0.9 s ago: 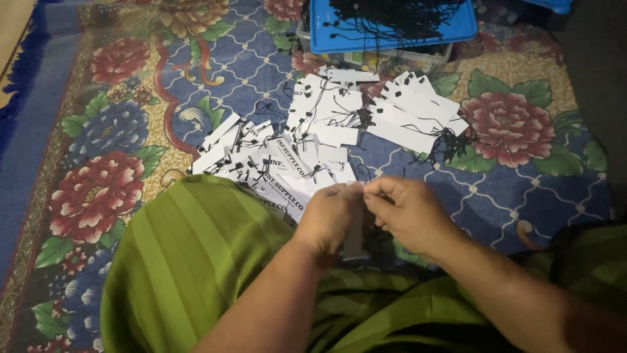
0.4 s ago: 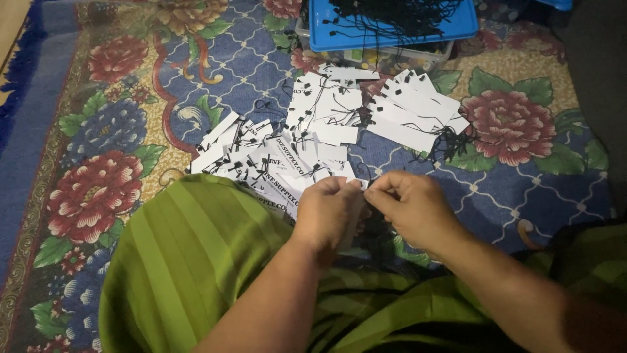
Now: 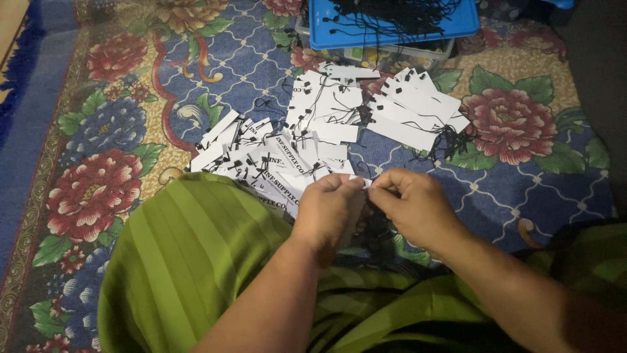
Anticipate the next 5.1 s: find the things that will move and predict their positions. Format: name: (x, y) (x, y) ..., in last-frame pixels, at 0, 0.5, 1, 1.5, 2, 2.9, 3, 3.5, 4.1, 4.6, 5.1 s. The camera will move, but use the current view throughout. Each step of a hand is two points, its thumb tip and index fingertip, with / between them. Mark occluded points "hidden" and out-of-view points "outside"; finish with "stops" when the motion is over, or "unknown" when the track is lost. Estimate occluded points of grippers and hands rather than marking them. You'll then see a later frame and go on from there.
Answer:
white paper tag with black string: (354, 214) (361, 198) (362, 196) (362, 233) (366, 205) (294, 172) (293, 175) (299, 174) stops
white paper tag with black string: (402, 134) (402, 134) (402, 134) (402, 134) (402, 134) (402, 134) (396, 146) (398, 153) (380, 182) (404, 194) (415, 227)
left hand: (357, 184)/(365, 190) (368, 199)/(370, 196) (366, 203)/(369, 208) (358, 185)/(363, 195) (370, 192)/(366, 194) (312, 176)/(278, 159) (319, 181)/(286, 158) (354, 181)/(347, 164) (364, 168)/(361, 170) (385, 181)/(376, 193) (381, 193)/(383, 203)
right hand: (376, 195)/(371, 197) (379, 196)/(380, 199) (369, 193)/(364, 187) (370, 203)/(362, 187) (375, 190)/(375, 183) (431, 169)/(430, 159) (434, 165)/(433, 152) (408, 174)/(420, 158) (384, 204)/(389, 181) (397, 204)/(385, 165) (399, 192)/(386, 179)

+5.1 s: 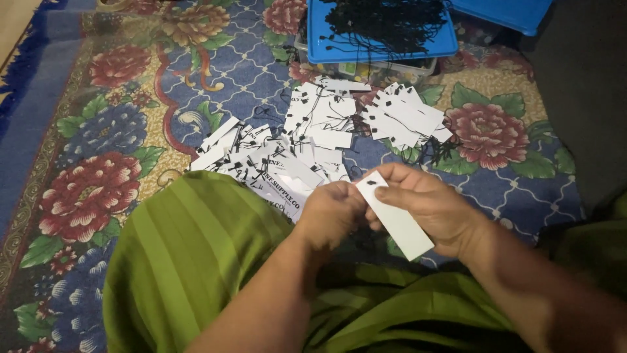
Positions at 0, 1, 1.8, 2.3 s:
white paper tag with black string: (395, 216) (378, 215) (375, 222) (368, 225)
left hand: (365, 195)/(366, 205) (380, 186)/(361, 185) (367, 176)/(369, 194) (356, 188)/(365, 196)
right hand: (381, 191)/(369, 181) (377, 186)/(368, 182) (367, 193)/(361, 196) (371, 201)/(372, 206)

